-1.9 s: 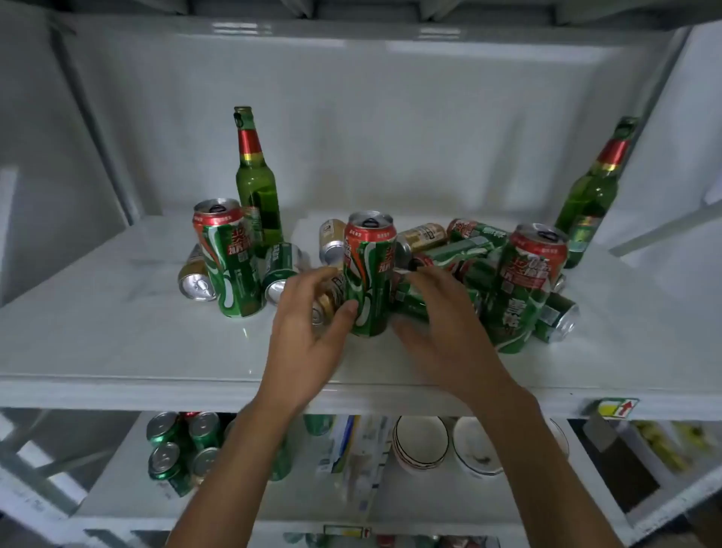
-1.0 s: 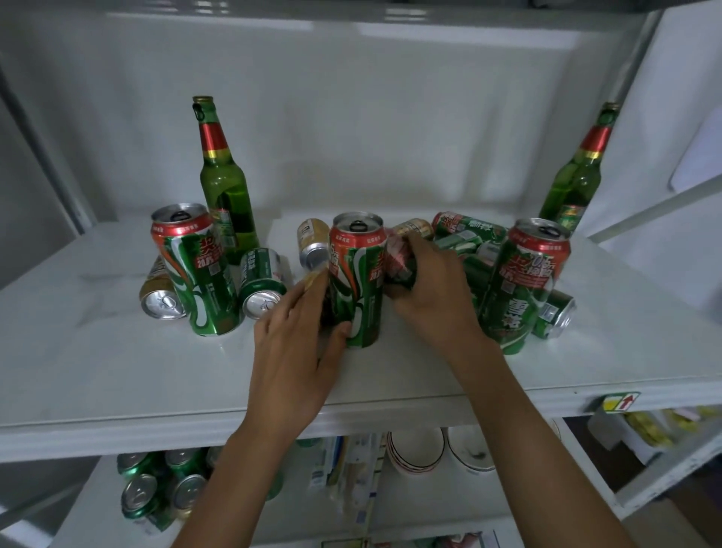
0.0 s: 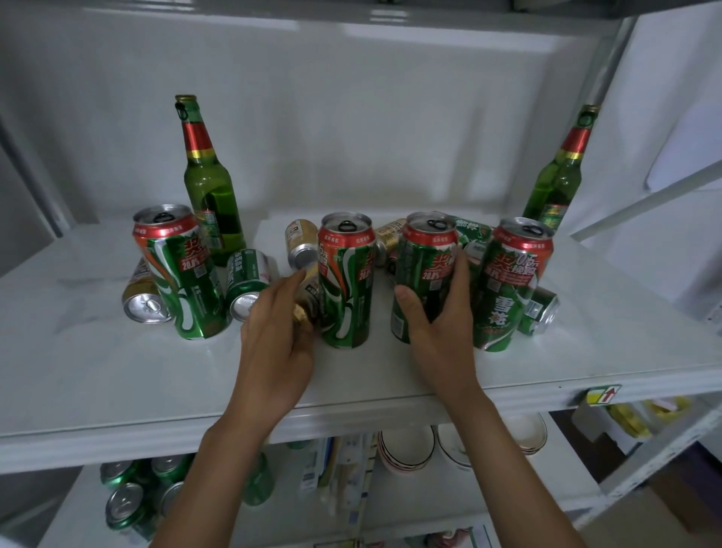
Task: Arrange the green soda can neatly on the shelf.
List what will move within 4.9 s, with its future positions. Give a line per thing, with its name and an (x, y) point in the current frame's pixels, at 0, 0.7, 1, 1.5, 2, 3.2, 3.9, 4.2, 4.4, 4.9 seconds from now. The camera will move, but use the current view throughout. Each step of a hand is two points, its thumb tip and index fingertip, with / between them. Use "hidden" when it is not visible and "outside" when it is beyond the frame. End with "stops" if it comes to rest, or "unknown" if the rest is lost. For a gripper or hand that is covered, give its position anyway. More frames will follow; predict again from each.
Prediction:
tall green can with red top: (525, 303) (525, 303) (525, 303) (525, 303) (525, 303) (525, 303) (524, 273) (521, 277) (516, 277) (566, 293)
short green Tsingtao can: (439, 251) (439, 251) (439, 251) (439, 251) (439, 251) (439, 251) (422, 264) (423, 265) (433, 268) (523, 305)
short gold can: (309, 294) (295, 303) (277, 301) (294, 293) (292, 287) (307, 298) stops
left hand: (302, 328)/(303, 274) (298, 334)/(297, 287) (291, 304)/(281, 253) (314, 279)/(299, 236) (308, 273)/(286, 233) (592, 319)/(582, 295) (577, 311)/(555, 291) (575, 319)/(546, 297) (565, 323)/(546, 303) (605, 324)/(591, 325)
right hand: (401, 285)/(453, 239) (399, 303)/(438, 258) (399, 304)/(438, 258) (399, 303)/(435, 260) (420, 321)/(458, 276) (596, 292)/(603, 273) (533, 268)/(525, 253) (523, 275)/(513, 263) (537, 278)/(530, 261) (636, 322)/(634, 287)

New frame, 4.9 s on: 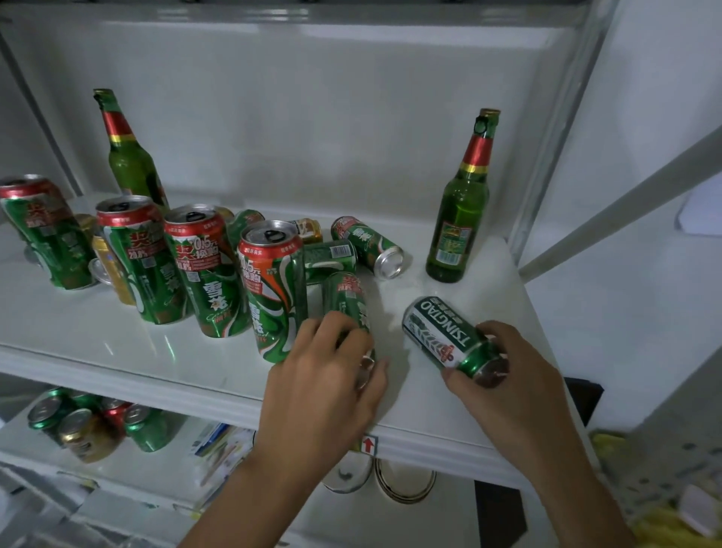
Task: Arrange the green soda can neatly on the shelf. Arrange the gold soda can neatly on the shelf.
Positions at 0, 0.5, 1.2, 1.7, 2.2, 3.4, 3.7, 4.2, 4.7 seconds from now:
tall green can with red top: (350, 316) (367, 311) (367, 321) (385, 290) (378, 280) (369, 284) (371, 287) (371, 287) hidden
short green Tsingtao can: (453, 338) (471, 353) (493, 333) (478, 315) (487, 309) (488, 316) hidden hidden hidden
left hand: (377, 362)/(360, 359) (397, 311)/(370, 280) (387, 316)/(366, 273) (402, 300)/(360, 238) (397, 306)/(345, 230) (397, 320)/(343, 240) (329, 387)/(289, 304) outside outside
right hand: (448, 373)/(468, 333) (452, 390)/(488, 340) (475, 345)/(519, 321) (455, 311)/(489, 281) (465, 304)/(496, 271) (454, 304)/(518, 253) (401, 309)/(422, 248) (15, 392)/(47, 323) outside

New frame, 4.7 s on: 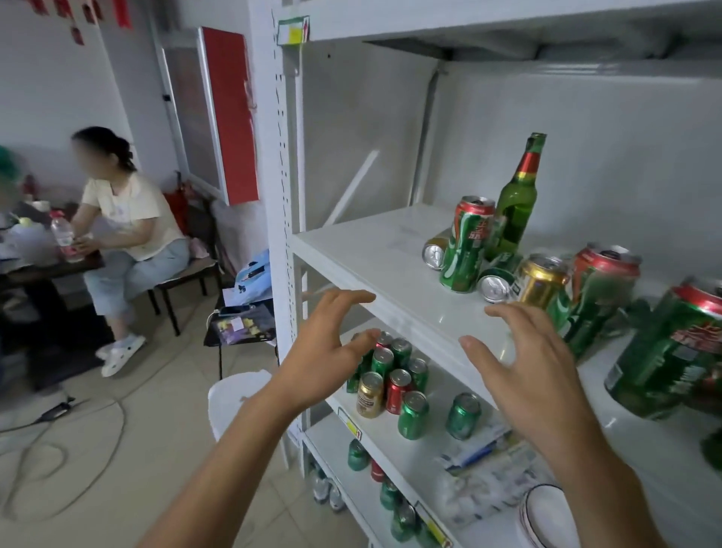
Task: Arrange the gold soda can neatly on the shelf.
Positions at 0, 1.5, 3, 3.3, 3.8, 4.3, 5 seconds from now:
short green Tsingtao can: (499, 279) (493, 269) (478, 299) (480, 300) (480, 300) (479, 275) (475, 273)
short gold can: (438, 250) (457, 265) (416, 259) (401, 233) (414, 233) stops
left hand: (374, 330)/(376, 295) (438, 265)/(456, 247) (394, 267)/(413, 237) (392, 224)/(402, 205) (419, 216)/(421, 209) (423, 215)/(423, 209) (421, 215)/(430, 205)
right hand: (469, 339)/(483, 309) (473, 288)/(496, 252) (478, 332)/(457, 273) (470, 331)/(458, 274) (459, 328)/(457, 272) (445, 274)/(481, 250) (450, 249)/(498, 231)

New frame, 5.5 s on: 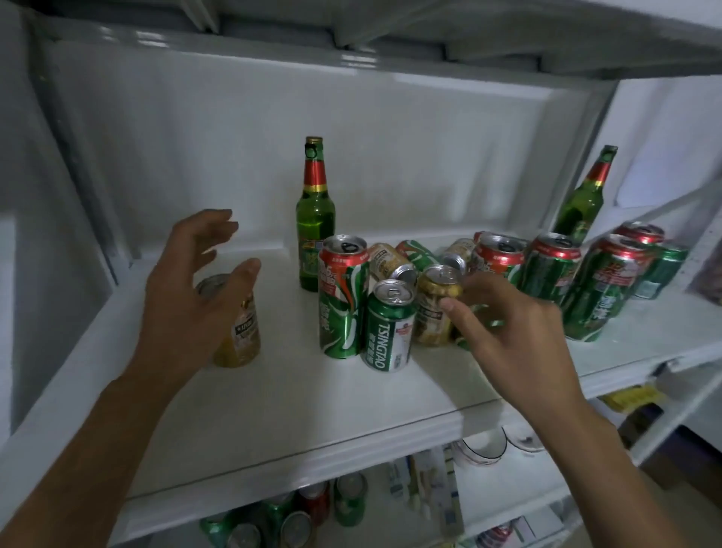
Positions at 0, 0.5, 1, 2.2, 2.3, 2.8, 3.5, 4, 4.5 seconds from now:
tall green can with red top: (601, 288) (601, 288) (601, 288) (620, 289) (619, 288) (668, 264) (675, 262) (713, 252) (713, 252)
tall green can with red top: (632, 243) (632, 243) (632, 243) (651, 267) (655, 266) outside outside outside outside
tall green can with red top: hidden hidden hidden hidden hidden (606, 279) (606, 279) (606, 279) (560, 268)
left hand: (255, 262)/(232, 218) (496, 272)/(487, 221) (590, 262)/(577, 213) (648, 276)/(644, 234) (645, 276)/(640, 234) (683, 251)/(675, 219) (686, 257)/(674, 223) (700, 266)/(693, 201) (552, 283)/(547, 251)
right hand: (445, 301)/(456, 286) (598, 295)/(607, 260) (709, 260)/(693, 232) (641, 268)/(630, 224) (643, 266)/(634, 223) (721, 256)/outside (709, 267)/(712, 228) (710, 270)/(710, 227) outside

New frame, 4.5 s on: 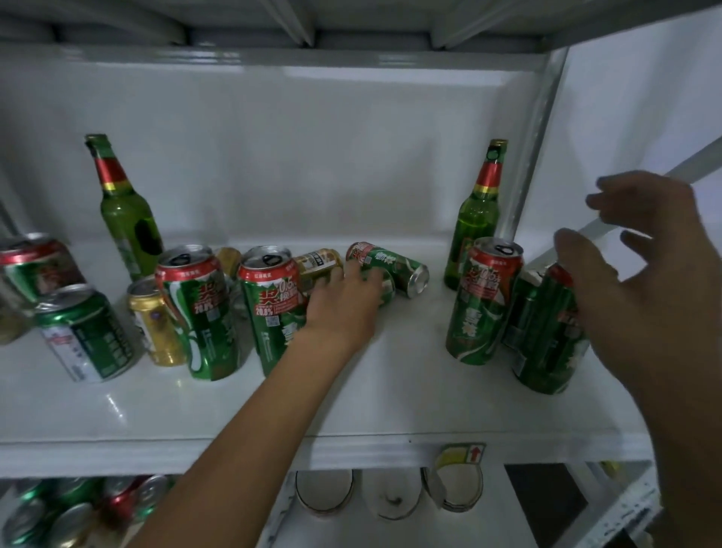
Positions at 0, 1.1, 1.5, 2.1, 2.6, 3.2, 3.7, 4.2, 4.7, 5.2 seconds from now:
tall green can with red top: (388, 268) (378, 261) (387, 241) (396, 245) (403, 258) (411, 300) (413, 307) (440, 335) (500, 348) (515, 342)
tall green can with red top: (350, 294) (360, 301) (365, 300) (347, 293) (338, 306) (338, 307) (343, 295) (448, 255) (458, 269) (457, 270)
left hand: (357, 312)/(372, 271) (345, 320)/(348, 286) (381, 296)/(374, 258) (370, 263)/(358, 231) (369, 286)/(365, 256) (353, 293)/(378, 244) (354, 276)/(382, 241) (466, 252)/(481, 214) (463, 243)/(492, 227) (458, 248)/(480, 226)
right hand: (561, 238)/(596, 192) (361, 281)/(378, 247) (372, 250)/(393, 226) (371, 256)/(405, 225) (378, 262)/(416, 231) (377, 307)/(421, 259) (385, 326)/(414, 288) (409, 363)/(447, 308) (460, 371)/(508, 330) (467, 359)/(537, 328)

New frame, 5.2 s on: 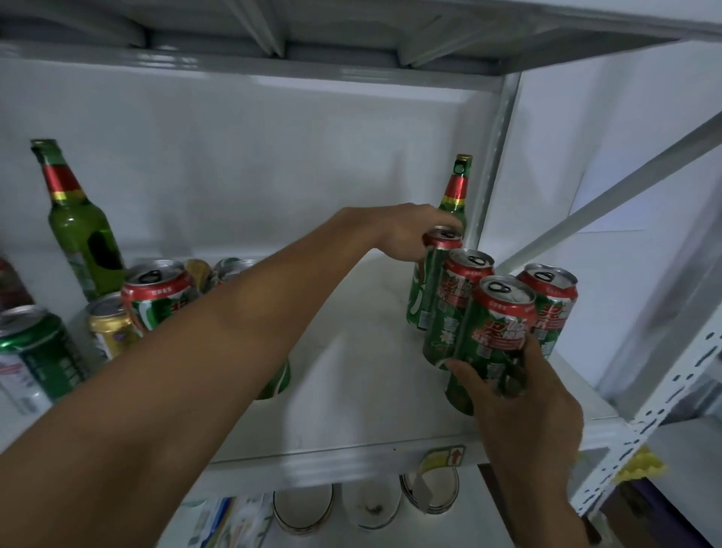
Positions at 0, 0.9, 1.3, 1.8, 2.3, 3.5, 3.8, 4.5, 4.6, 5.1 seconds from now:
tall green can with red top: (250, 322) (250, 322) (293, 318) (381, 297) (382, 286) (363, 284) stops
tall green can with red top: (164, 307) (164, 307) (152, 335) (176, 333) (312, 306) (326, 307) stops
tall green can with red top: (223, 293) (223, 293) (223, 293) (223, 293) (223, 293) (223, 293) (215, 290) (230, 350) (232, 352) (243, 331)
left hand: (433, 257)/(452, 237) (198, 259)/(218, 206) (191, 331)/(207, 255) (203, 336)/(232, 260) (337, 298)/(351, 233) (162, 261)/(172, 236) (78, 286)/(128, 260) (154, 279)/(179, 273) (157, 281)/(181, 276) (183, 268)/(196, 270)
right hand: (446, 365)/(508, 332) (221, 380)/(271, 299) (268, 344)/(295, 298) (350, 303)/(392, 273) (350, 295)/(403, 264) (204, 307)/(222, 307) (189, 296)/(230, 270) (197, 366)/(243, 307) (182, 353)/(242, 293) (207, 326)/(263, 274)

